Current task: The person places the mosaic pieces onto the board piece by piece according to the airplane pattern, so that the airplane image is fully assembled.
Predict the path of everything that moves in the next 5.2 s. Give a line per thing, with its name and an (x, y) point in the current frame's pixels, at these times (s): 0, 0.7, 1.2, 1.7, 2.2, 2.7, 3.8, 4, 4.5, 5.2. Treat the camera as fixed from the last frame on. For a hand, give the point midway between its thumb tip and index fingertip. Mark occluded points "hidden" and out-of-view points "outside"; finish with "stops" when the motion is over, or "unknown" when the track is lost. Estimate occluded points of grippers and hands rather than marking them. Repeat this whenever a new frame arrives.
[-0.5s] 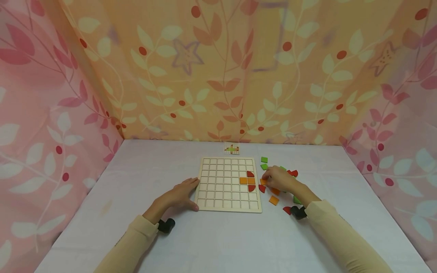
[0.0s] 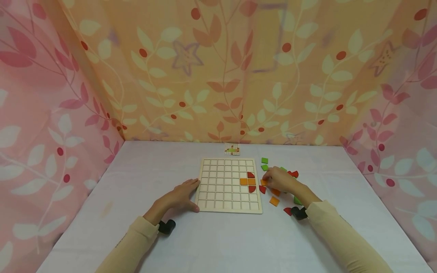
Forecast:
orange square tile: (264, 182) (261, 181) (254, 183) (249, 185) (245, 187) stops
right hand: (263, 185) (260, 183) (254, 185) (248, 188) (245, 189) (244, 191) (251, 174) (254, 170) (258, 163) (264, 159)

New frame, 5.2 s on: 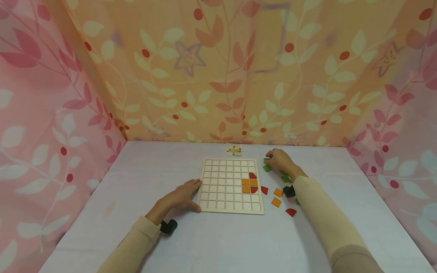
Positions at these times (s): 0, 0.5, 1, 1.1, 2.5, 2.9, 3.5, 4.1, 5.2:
green square tile: (266, 161) (266, 161) (266, 161) (266, 160) (256, 166) (249, 172) (239, 177) (238, 181) (238, 182)
right hand: (266, 160) (267, 161) (267, 161) (267, 161) (255, 168) (247, 174) (237, 180) (236, 184) (246, 171)

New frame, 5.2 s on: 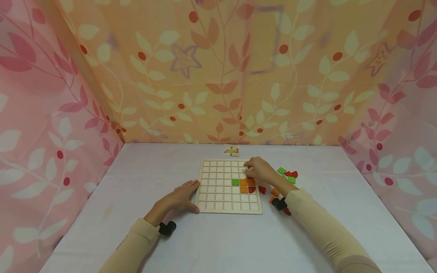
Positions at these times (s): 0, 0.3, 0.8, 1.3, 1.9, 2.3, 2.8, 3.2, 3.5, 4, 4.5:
green square tile: (264, 168) (264, 168) (264, 168) (265, 168) (264, 169) (265, 168) (265, 169) (263, 170) (262, 171) (256, 173) (249, 177)
right hand: (244, 171) (252, 169) (261, 169) (264, 170) (264, 170) (265, 170) (265, 171) (262, 172) (260, 173) (255, 175) (247, 180)

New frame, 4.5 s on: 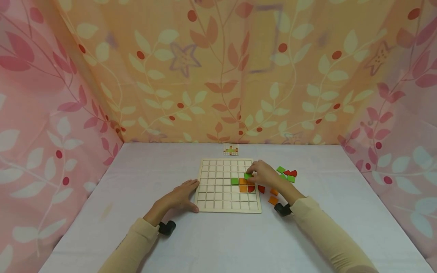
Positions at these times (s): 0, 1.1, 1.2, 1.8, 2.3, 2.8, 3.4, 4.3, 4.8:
green square tile: (248, 176) (238, 184) (236, 185) stops
right hand: (246, 179) (237, 187) (236, 188) (233, 191) (233, 191) (235, 189) (250, 175) (273, 167) (280, 169)

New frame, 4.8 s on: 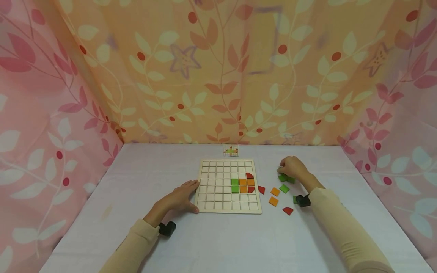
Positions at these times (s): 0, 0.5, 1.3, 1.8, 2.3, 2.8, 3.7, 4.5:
green square tile: (281, 170) (280, 170) (279, 170) (274, 168) (265, 169) (257, 171) (243, 171) (230, 178)
right hand: (280, 170) (280, 172) (279, 173) (273, 170) (264, 171) (255, 173) (240, 175) (228, 180)

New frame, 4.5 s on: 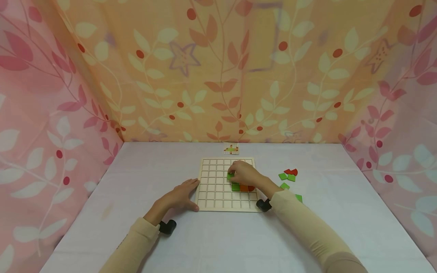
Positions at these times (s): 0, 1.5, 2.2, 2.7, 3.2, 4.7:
right hand: (228, 178) (229, 178) (256, 171) (271, 172) (281, 177) (282, 178)

